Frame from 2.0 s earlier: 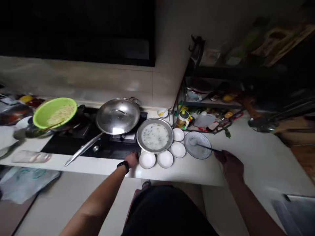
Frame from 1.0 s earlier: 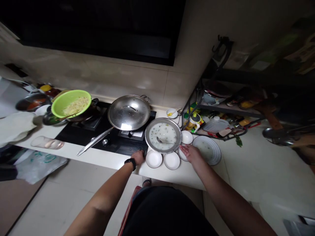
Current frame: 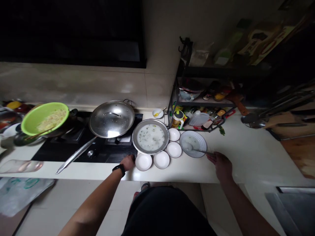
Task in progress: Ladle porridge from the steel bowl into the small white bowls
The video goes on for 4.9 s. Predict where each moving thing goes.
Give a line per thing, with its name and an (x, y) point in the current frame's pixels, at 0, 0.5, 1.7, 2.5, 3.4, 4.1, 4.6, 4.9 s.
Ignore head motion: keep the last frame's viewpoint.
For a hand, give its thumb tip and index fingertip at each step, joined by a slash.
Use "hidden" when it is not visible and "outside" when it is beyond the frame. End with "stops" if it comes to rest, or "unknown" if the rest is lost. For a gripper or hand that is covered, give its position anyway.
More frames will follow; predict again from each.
long-handled metal spoon: (201, 151) (200, 145) (195, 140) (202, 147) (159, 142) (199, 148) (201, 146) (192, 141)
right hand: (214, 150)/(214, 153) (217, 146)/(218, 149) (200, 148)/(198, 146) (218, 149)/(219, 152) (168, 155)/(161, 153) (211, 149)/(211, 151) (215, 147)/(216, 149) (207, 140)/(208, 142)

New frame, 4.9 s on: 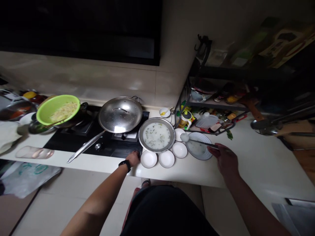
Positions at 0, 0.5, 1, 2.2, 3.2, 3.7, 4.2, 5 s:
long-handled metal spoon: (200, 142) (167, 139) (203, 144) (205, 143) (193, 139) (205, 152) (204, 145) (166, 140)
right hand: (217, 143)/(217, 145) (172, 150)/(167, 147) (211, 151)/(207, 149) (223, 145)/(224, 148) (201, 146)/(197, 144) (220, 154)/(219, 157) (222, 147)/(222, 150) (174, 155)/(167, 152)

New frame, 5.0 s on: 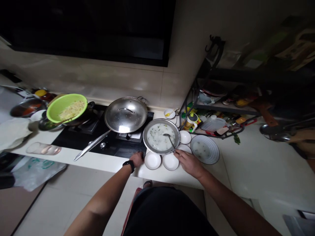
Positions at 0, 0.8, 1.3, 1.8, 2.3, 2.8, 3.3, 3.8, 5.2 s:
long-handled metal spoon: (171, 142) (212, 157) (214, 154) (196, 143) (171, 136) (204, 144) (214, 154) (215, 153) (191, 142)
right hand: (179, 158)/(172, 155) (227, 158)/(227, 162) (231, 160)/(232, 163) (213, 143)/(213, 146) (177, 151)/(170, 147) (208, 154)/(204, 150) (227, 158)/(226, 160) (233, 158)/(233, 161) (196, 148)/(190, 145)

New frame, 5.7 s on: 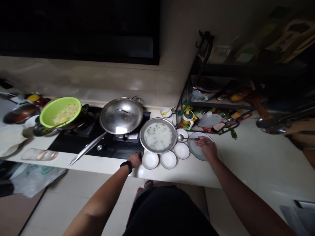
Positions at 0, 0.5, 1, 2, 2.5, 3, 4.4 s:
long-handled metal spoon: (191, 138) (195, 137) (191, 132) (191, 137) (208, 152) (212, 151) (208, 146)
right hand: (199, 136)/(198, 139) (208, 134)/(211, 138) (205, 131)/(204, 134) (202, 148)/(197, 145) (222, 155)/(219, 156) (231, 154)/(230, 158) (214, 154)/(211, 152)

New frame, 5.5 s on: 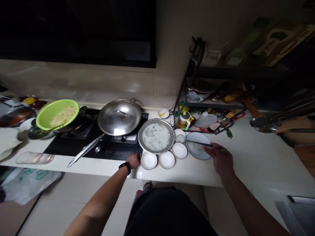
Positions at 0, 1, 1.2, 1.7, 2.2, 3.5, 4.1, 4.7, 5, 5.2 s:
long-handled metal spoon: (197, 142) (205, 145) (206, 152) (208, 149) (184, 141) (206, 154) (201, 143) (164, 139) (171, 138) (197, 140)
right hand: (213, 143)/(212, 145) (213, 151)/(210, 150) (217, 154)/(215, 155) (224, 152)/(225, 155) (195, 139)/(195, 142) (222, 155)/(223, 159) (217, 144)/(217, 147) (169, 150)/(164, 149) (180, 153)/(172, 150) (204, 148)/(200, 146)

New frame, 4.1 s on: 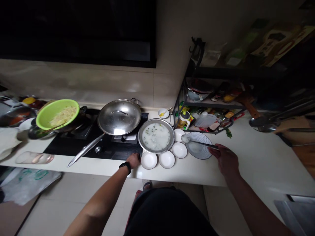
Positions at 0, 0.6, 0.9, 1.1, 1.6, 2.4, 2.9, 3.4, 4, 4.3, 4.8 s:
long-handled metal spoon: (200, 143) (164, 139) (171, 137) (197, 140) (205, 153) (185, 141) (164, 144) (206, 147) (207, 149) (204, 144) (170, 138)
right hand: (216, 144)/(217, 146) (169, 150)/(164, 148) (179, 153)/(172, 149) (204, 148)/(199, 146) (220, 153)/(219, 157) (195, 138)/(196, 141) (172, 157)/(164, 154) (214, 151)/(212, 151) (222, 152)/(222, 155) (220, 145)/(220, 148) (180, 138)/(178, 139)

